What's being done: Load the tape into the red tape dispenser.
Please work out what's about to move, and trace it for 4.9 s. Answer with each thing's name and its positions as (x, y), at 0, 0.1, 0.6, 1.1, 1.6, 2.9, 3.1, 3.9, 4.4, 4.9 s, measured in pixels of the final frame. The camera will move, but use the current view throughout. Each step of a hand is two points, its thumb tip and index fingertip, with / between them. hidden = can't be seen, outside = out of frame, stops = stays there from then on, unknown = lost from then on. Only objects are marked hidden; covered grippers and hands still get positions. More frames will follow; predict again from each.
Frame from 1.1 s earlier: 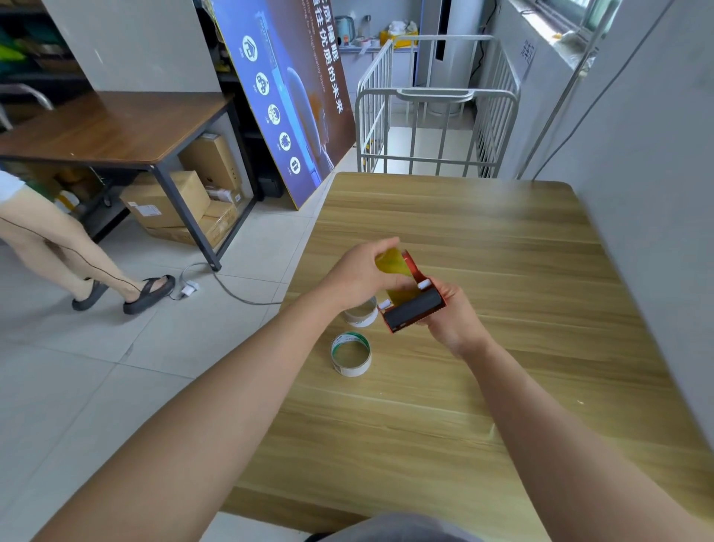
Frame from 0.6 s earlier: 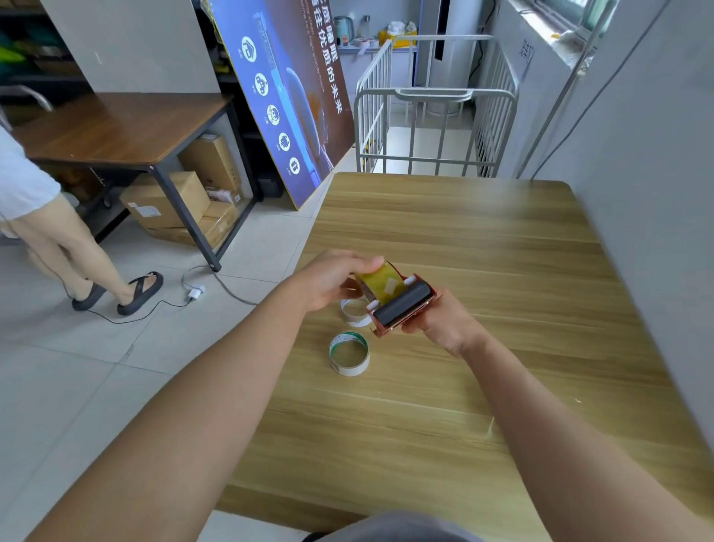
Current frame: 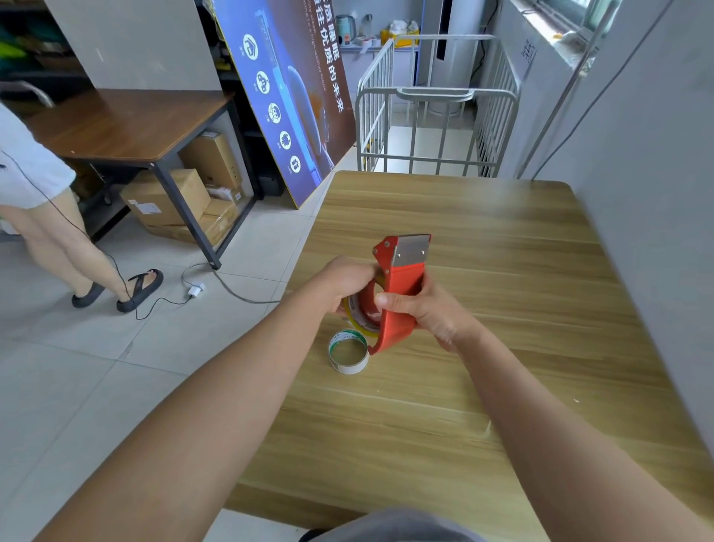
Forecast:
red tape dispenser: (397, 291) (399, 291) (419, 292) (424, 285) (439, 282) (405, 284) (407, 279) (398, 295) stops
yellowish clear tape roll: (361, 312) (362, 310) (387, 294) (392, 279) (382, 278) (369, 277) (378, 270) (393, 266) (392, 267) (394, 272)
left hand: (387, 273)/(378, 286) (389, 273)/(375, 286) (405, 308)/(390, 261) (398, 259)/(388, 272) (394, 269)/(385, 253) (386, 278)/(369, 254) (368, 254)/(370, 247) (384, 262)/(390, 257) (371, 258)/(376, 255) (373, 268)/(375, 271)
right hand: (371, 304)/(379, 273) (373, 304)/(385, 274) (408, 269)/(392, 276) (404, 254)/(400, 264) (415, 263)/(416, 270) (384, 304)/(393, 261) (382, 317)/(389, 270) (383, 319)/(403, 299) (384, 319)/(400, 298) (390, 325)/(402, 301)

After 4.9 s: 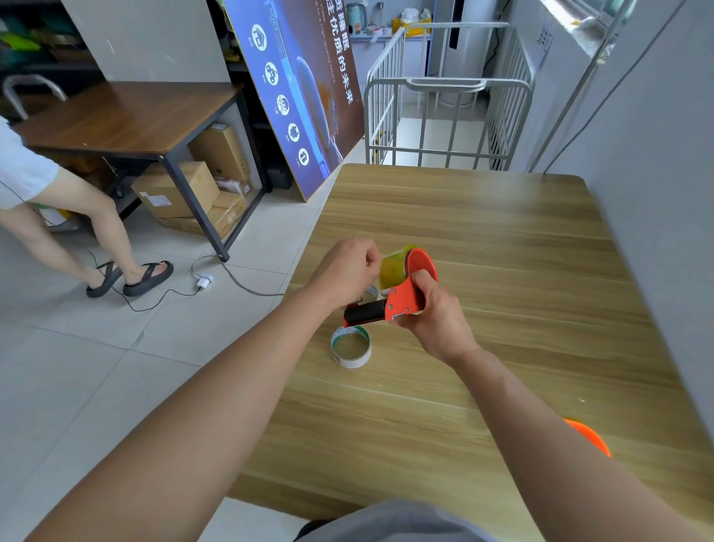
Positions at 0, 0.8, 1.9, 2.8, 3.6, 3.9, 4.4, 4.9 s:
red tape dispenser: (403, 294) (399, 299) (417, 321) (415, 319) (412, 306) (420, 296) (428, 312) (441, 329)
left hand: (374, 263)/(377, 266) (389, 271)/(380, 270) (373, 235)/(363, 234) (363, 232)/(359, 234) (386, 296)/(389, 297) (375, 305)/(404, 270) (385, 309)/(407, 298) (404, 347)/(419, 331)
right hand: (391, 321)/(404, 296) (391, 328)/(404, 298) (406, 333)/(407, 321) (399, 318)/(405, 322) (401, 301)/(406, 310) (413, 274)/(405, 288) (423, 292)/(428, 312) (428, 327)/(443, 332)

